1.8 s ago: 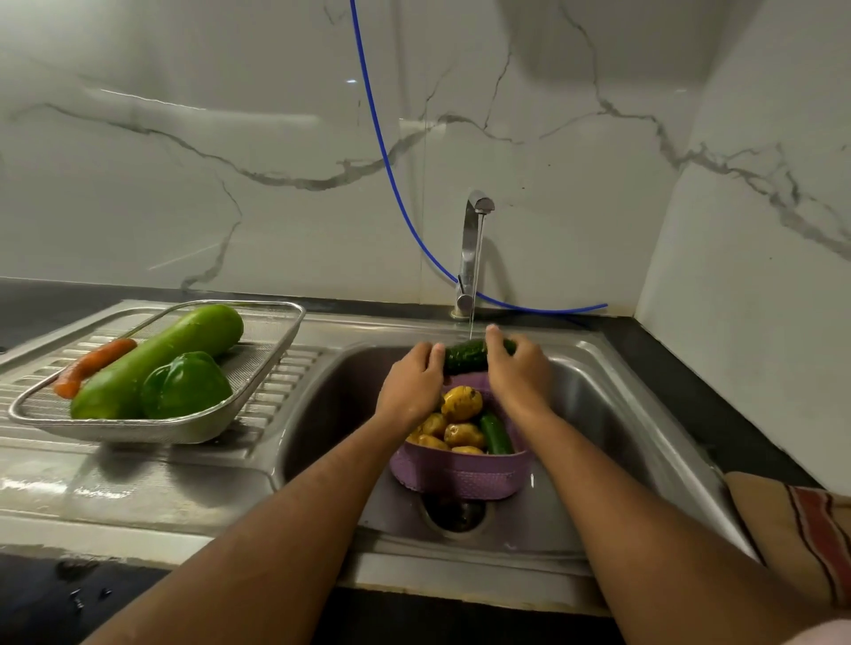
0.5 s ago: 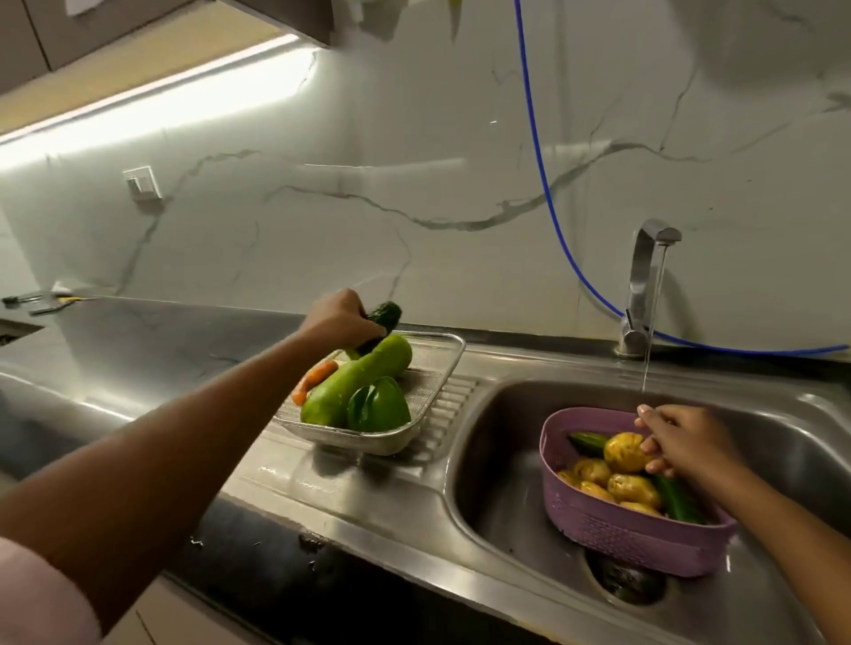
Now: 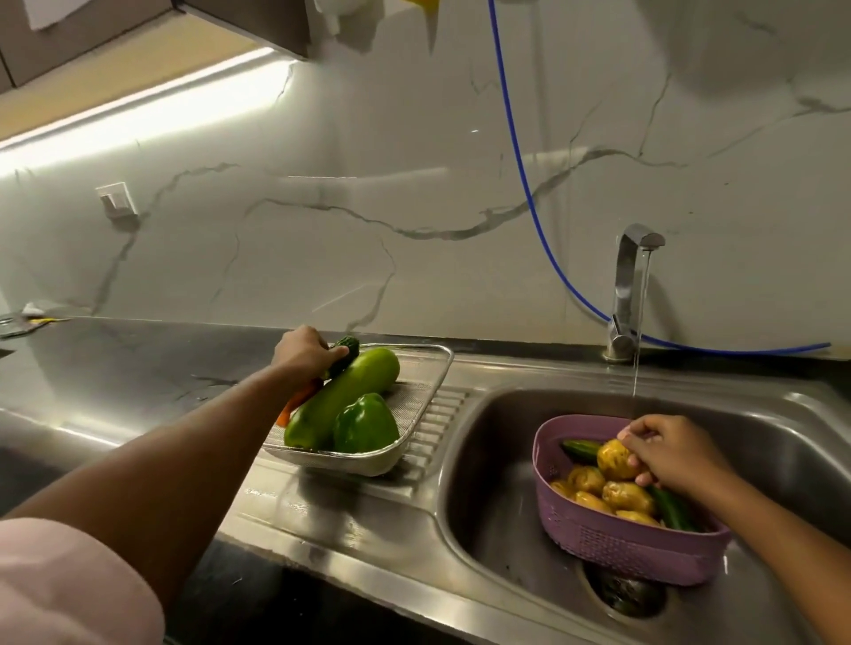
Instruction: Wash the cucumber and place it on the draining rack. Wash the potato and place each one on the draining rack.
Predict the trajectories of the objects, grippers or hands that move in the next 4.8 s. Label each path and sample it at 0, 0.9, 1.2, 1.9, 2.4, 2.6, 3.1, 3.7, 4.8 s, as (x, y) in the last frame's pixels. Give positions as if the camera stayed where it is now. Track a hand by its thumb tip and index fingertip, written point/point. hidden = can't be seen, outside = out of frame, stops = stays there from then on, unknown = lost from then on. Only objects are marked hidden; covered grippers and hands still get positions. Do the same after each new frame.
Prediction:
left hand: (348, 350)/(329, 363) (604, 464)/(598, 455) (608, 511)/(595, 493) (616, 482)/(607, 483) (627, 440)/(625, 413) (608, 420)/(612, 397) (628, 426)/(625, 402) (629, 434)/(636, 437) (626, 423)/(628, 417)
right hand: (625, 437)/(622, 441) (647, 471)/(650, 489) (647, 481)/(646, 486) (650, 476)/(657, 471) (636, 409)/(630, 415) (622, 409)/(610, 410) (632, 402)/(634, 405) (631, 415)/(627, 421) (625, 409)/(620, 416)

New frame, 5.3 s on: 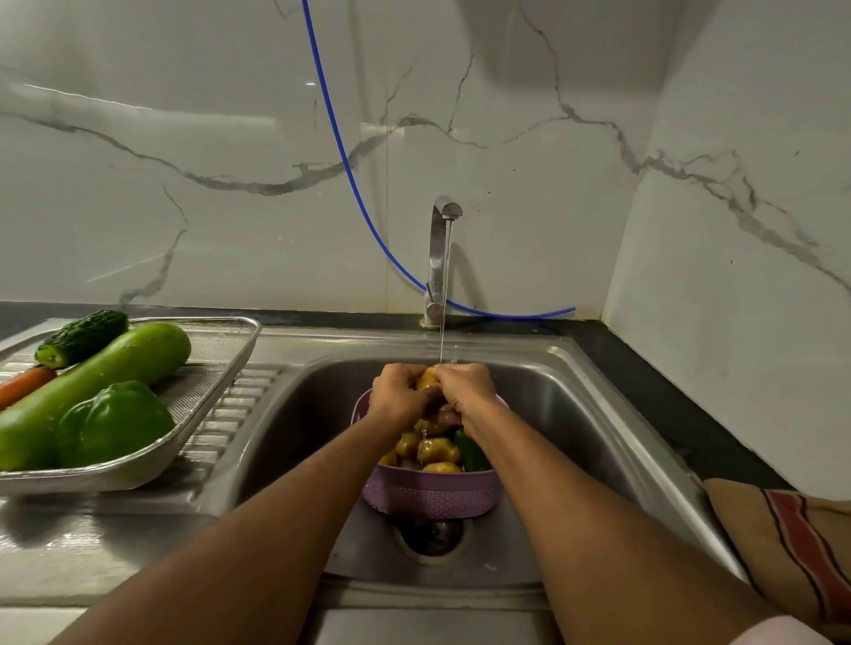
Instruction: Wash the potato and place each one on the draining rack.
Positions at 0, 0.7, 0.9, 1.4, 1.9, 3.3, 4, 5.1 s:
small yellow potato: (429, 383) (439, 386) (431, 383) (435, 384) (445, 375) (434, 385) (427, 365) (434, 366)
left hand: (438, 386)/(441, 383) (449, 396)/(449, 379) (441, 396)/(438, 375) (429, 362)/(439, 368) (438, 361)/(448, 352) (421, 362)/(441, 372) (438, 372)/(422, 360) (440, 365)/(433, 355)
right hand: (436, 373)/(432, 372) (434, 363)/(449, 372) (436, 379)/(434, 371) (445, 379)/(436, 374) (459, 366)/(451, 357) (441, 368)/(444, 370) (441, 351)/(443, 346) (440, 344)/(442, 345)

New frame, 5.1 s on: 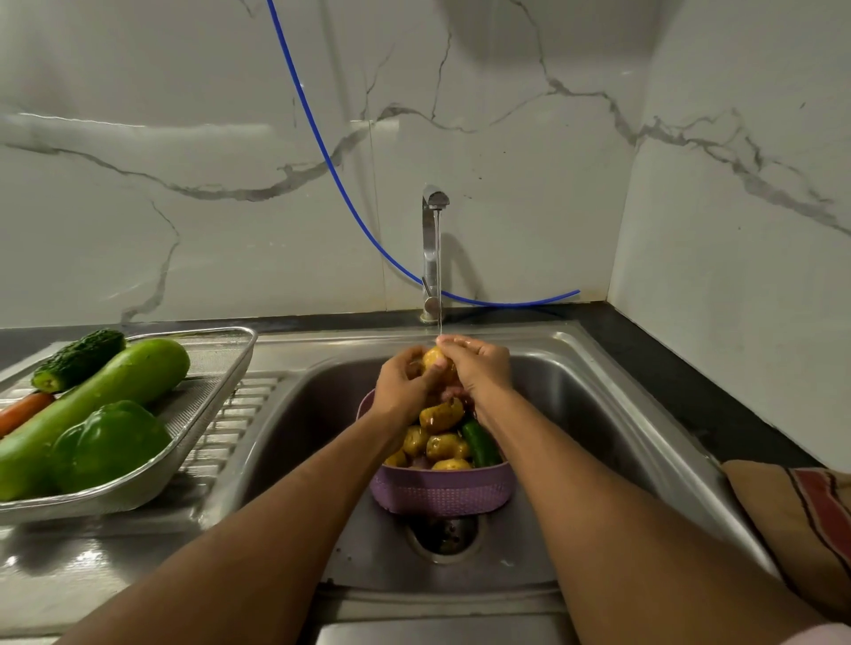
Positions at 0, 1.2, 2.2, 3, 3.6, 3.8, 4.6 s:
left hand: (441, 360)/(434, 351) (426, 347)/(444, 367) (416, 344)/(445, 368) (421, 347)/(442, 357) (438, 352)/(447, 361) (439, 357)/(446, 352) (418, 349)/(437, 361)
right hand: (439, 339)/(442, 340) (439, 334)/(446, 344) (441, 332)/(439, 333) (453, 331)/(444, 339) (456, 336)/(449, 346) (445, 338)/(449, 340) (437, 341)/(437, 337)

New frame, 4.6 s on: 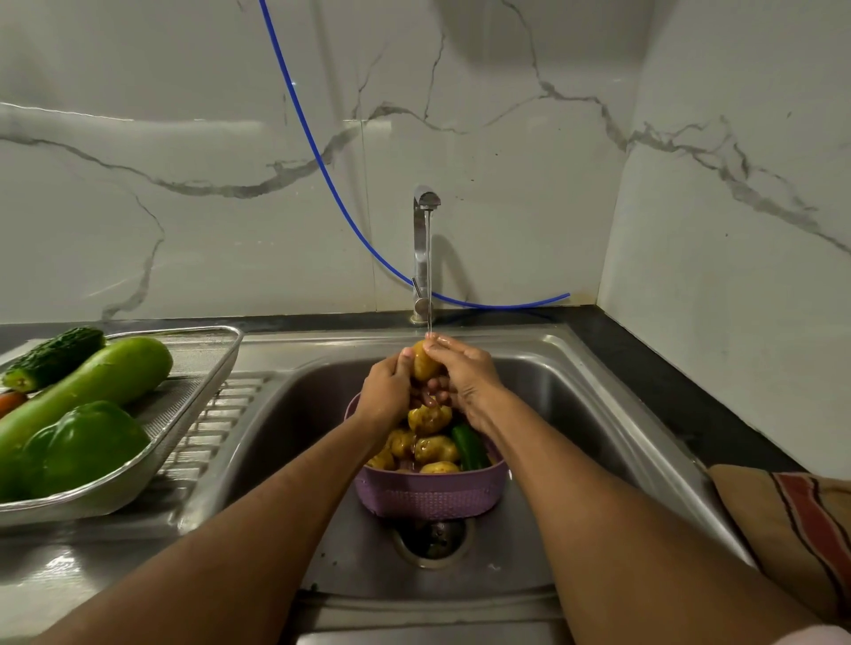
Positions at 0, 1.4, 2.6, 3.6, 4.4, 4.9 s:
left hand: (407, 350)/(427, 363) (398, 347)/(419, 358) (427, 365)/(436, 360) (412, 358)/(430, 359) (420, 364)/(437, 382) (412, 354)/(436, 363)
right hand: (426, 342)/(427, 339) (425, 340)/(429, 339) (437, 336)/(440, 348) (434, 333)/(436, 350) (439, 350)/(436, 354) (440, 330)/(434, 337)

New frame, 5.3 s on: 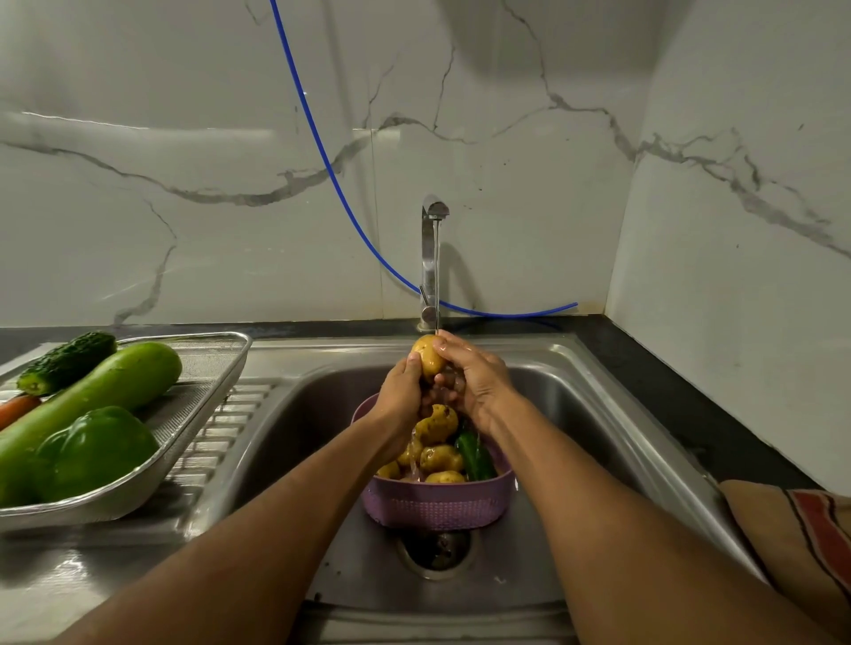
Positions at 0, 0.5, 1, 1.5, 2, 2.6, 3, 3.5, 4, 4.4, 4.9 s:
small yellow potato: (428, 355) (433, 367) (430, 384) (432, 367) (432, 381) (436, 383) (437, 371) (434, 367) (430, 374) (435, 380) (439, 373)
left hand: (413, 356)/(440, 367) (430, 373)/(432, 355) (428, 396)/(438, 376) (425, 370)/(433, 370) (421, 364)/(434, 373) (423, 368)/(440, 365) (417, 359)/(436, 362) (415, 361)/(436, 363) (407, 363)/(425, 366) (415, 365)/(432, 367) (423, 363)/(429, 363)
right hand: (434, 343)/(434, 337) (439, 345)/(443, 345) (435, 368)/(428, 354) (433, 363)/(439, 354) (440, 363)/(434, 357) (432, 363)/(434, 366) (445, 353)/(440, 361) (446, 348)/(438, 347) (439, 360)/(433, 367) (431, 362)/(433, 368) (445, 353)/(440, 355)

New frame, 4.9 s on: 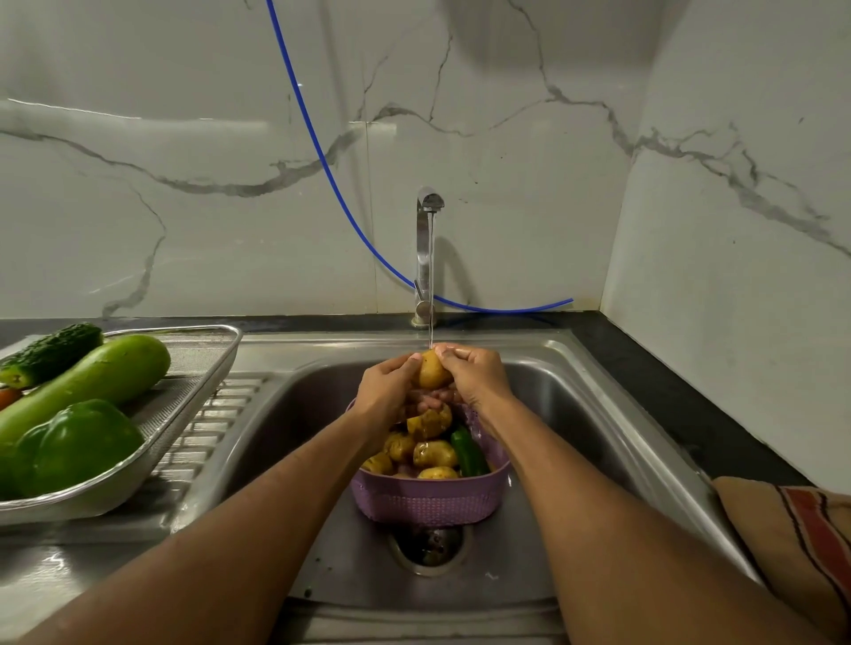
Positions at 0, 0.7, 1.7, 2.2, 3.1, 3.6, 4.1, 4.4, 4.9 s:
small yellow potato: (432, 368) (425, 374) (431, 380) (430, 363) hidden hidden (437, 365) (408, 365) (444, 362)
left hand: (416, 358)/(423, 358) (417, 360)/(417, 362) (414, 369)/(425, 366) (413, 352)/(425, 346) (436, 346)/(440, 350) (406, 337)/(431, 367) (430, 342)/(439, 356) (396, 352)/(417, 373) (431, 350)/(443, 357)
right hand: (439, 348)/(434, 350) (427, 362)/(421, 362) (444, 361)/(437, 354) (445, 339)/(437, 352) (455, 337)/(441, 369) (414, 339)/(417, 352) (458, 339)/(439, 360) (412, 339)/(412, 356) (472, 346)/(449, 368)

